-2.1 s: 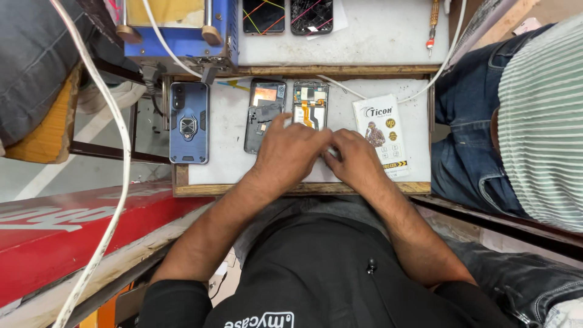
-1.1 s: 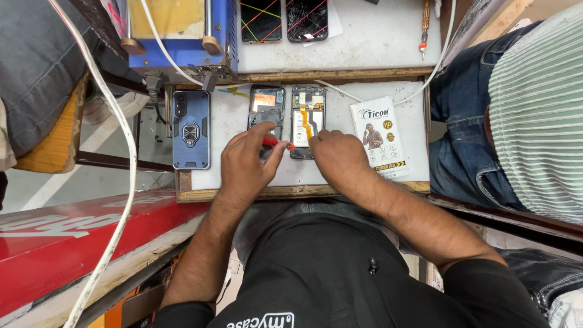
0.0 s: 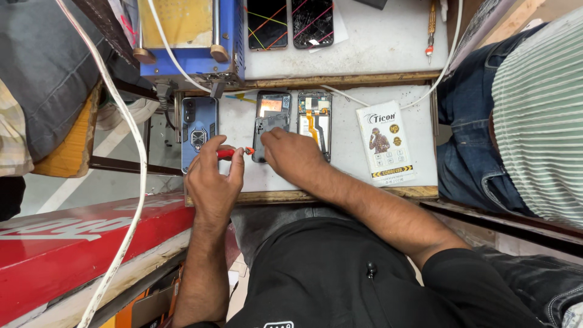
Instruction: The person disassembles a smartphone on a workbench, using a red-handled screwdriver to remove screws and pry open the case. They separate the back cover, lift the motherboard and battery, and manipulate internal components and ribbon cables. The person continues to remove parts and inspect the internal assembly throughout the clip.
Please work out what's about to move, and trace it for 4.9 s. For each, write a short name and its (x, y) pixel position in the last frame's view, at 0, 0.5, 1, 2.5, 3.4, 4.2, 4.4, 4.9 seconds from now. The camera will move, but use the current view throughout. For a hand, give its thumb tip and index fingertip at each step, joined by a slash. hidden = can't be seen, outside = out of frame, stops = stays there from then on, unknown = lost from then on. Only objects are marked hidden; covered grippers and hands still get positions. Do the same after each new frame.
red-handled screwdriver: (227, 153) (238, 152) (300, 152) (310, 157) hidden hidden hidden hidden
left hand: (240, 152)/(222, 137) (250, 150)/(233, 136) (310, 156)/(303, 134) (319, 159)/(313, 140) (323, 166)/(339, 150) (321, 171)/(339, 155) (329, 160)/(321, 153) (324, 160)/(317, 152)
right hand: (266, 152)/(269, 142) (271, 148)/(269, 140) (341, 135)/(331, 130) (346, 138)/(336, 136) (340, 145)/(332, 138) (331, 172)/(332, 159) (329, 170)/(330, 160) (328, 169)/(328, 157)

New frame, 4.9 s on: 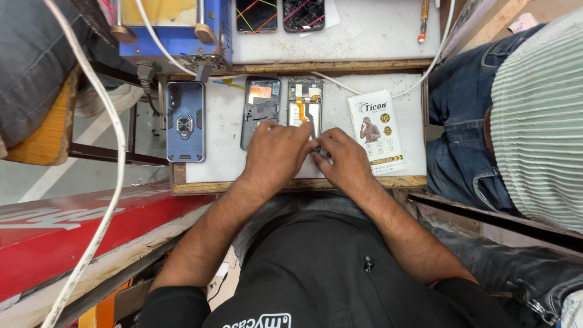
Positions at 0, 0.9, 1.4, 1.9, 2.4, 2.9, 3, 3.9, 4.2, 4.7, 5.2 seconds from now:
red-handled screwdriver: hidden (261, 143) (241, 146) (231, 146) (224, 143) (277, 133) (279, 132) hidden hidden (308, 136) hidden
left hand: (311, 145)/(303, 138) (275, 143)/(261, 128) (256, 147)/(239, 133) (246, 145)/(227, 132) (236, 141)/(221, 126) (288, 136)/(276, 112) (291, 136)/(278, 109) (317, 150)/(336, 138) (315, 149)/(335, 130) (313, 142)/(312, 115) (313, 145)/(324, 124)
right hand: (316, 156)/(316, 143) (309, 156)/(313, 153) (313, 162)/(311, 152) (297, 153)/(301, 143) (292, 129)/(284, 124) (335, 125)/(330, 120) (331, 126)/(330, 121) (325, 133)/(325, 133) (331, 140)/(327, 133) stops

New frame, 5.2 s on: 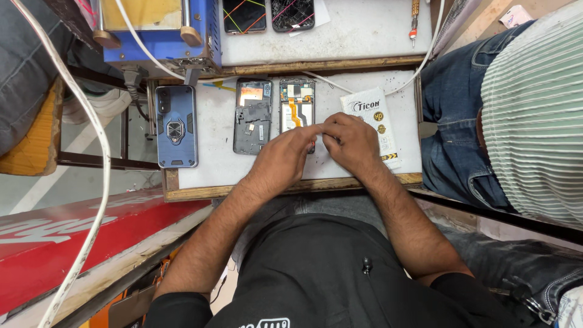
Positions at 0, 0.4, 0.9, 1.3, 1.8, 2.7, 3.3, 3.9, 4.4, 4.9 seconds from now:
red-handled screwdriver: hidden hidden hidden hidden hidden (242, 128) (207, 136) (211, 133) stops
left hand: (310, 146)/(321, 124) (311, 143)/(332, 129) (310, 148)/(334, 131) (317, 138)/(315, 118) (317, 139)/(318, 118) (255, 129)/(240, 113) (213, 138)/(206, 145) (217, 137)/(208, 141) (219, 140)/(211, 142) (265, 163)/(261, 150)
right hand: (327, 136)/(321, 129) (326, 138)/(323, 132) (331, 140)/(317, 129) (320, 158)/(316, 140) (319, 157)/(319, 139) (314, 147)/(315, 140) (319, 150)/(316, 143) (296, 140)/(296, 131) (258, 131)/(251, 123) (309, 150)/(306, 130)

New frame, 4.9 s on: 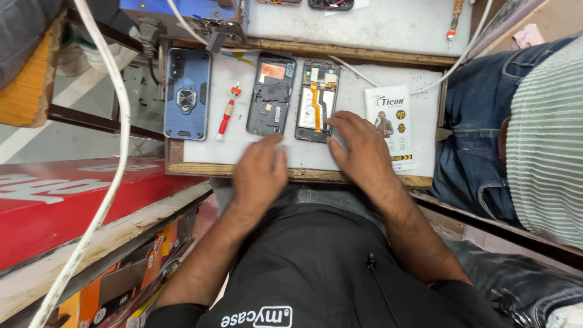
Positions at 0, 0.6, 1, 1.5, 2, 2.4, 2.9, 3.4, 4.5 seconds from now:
opened smartphone with exposed battery: (317, 101) (320, 101) (330, 103) (328, 100) (330, 100) (325, 101) (317, 99) (289, 113) (322, 110)
small black plastic speaker cover: (312, 135) (322, 138) hidden hidden hidden (326, 138) hidden hidden hidden
left hand: (282, 149)/(279, 135) (306, 144)/(299, 121) (324, 141)/(324, 112) (324, 142)/(323, 111) (325, 144)/(325, 117) (325, 146)/(321, 118) (314, 138)/(309, 115) (278, 152)/(280, 129) (321, 105)/(319, 96)
right hand: (329, 142)/(329, 121) (318, 151)/(322, 118) (331, 149)/(336, 117) (332, 146)/(334, 119) (333, 144)/(335, 122) (336, 140)/(333, 126) (335, 138)/(334, 125) (315, 125)/(315, 100) (337, 115)/(332, 99)

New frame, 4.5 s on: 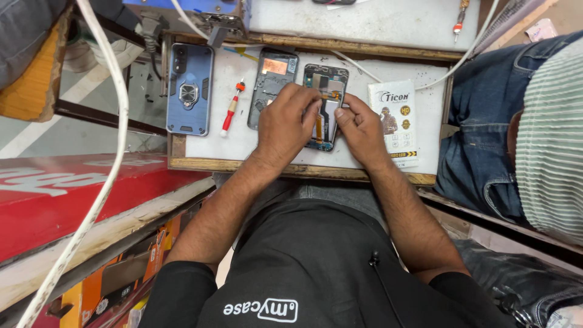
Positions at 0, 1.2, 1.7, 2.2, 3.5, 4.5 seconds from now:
opened smartphone with exposed battery: (322, 108) (325, 109) (327, 109) (330, 110) (321, 102) (331, 99)
left hand: (320, 102)/(318, 94) (323, 89)/(328, 81) (328, 93)/(333, 83) (329, 97)/(336, 84) (336, 129)/(328, 97) (332, 130)/(344, 114)
right hand: (337, 112)/(332, 96) (337, 111)/(334, 96) (337, 112)/(334, 97) (337, 112)/(334, 98) (337, 114)/(334, 98) (358, 107)/(355, 87)

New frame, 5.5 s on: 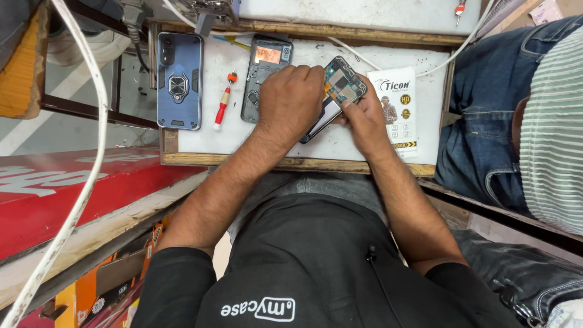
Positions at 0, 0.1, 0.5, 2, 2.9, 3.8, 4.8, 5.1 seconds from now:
red-handled screwdriver: (224, 101) (224, 101) (224, 101) (224, 101) (220, 101) (237, 106) hidden hidden
opened smartphone with exposed battery: (329, 101) (329, 101) (330, 101) (322, 102) (329, 117) (304, 119) stops
left hand: (316, 84)/(314, 83) (317, 86)/(315, 83) (316, 84)/(314, 83) (264, 128)/(260, 109) (227, 111)/(214, 94) (233, 112)/(226, 102) (279, 103)/(287, 84) (284, 105)/(295, 87)
right hand: (345, 103)/(349, 75) (344, 103)/(347, 75) (345, 103)/(346, 77) (346, 97)/(349, 63) (314, 97)/(304, 88) (305, 119)/(300, 101) (303, 128)/(298, 108) (303, 128)/(299, 109)

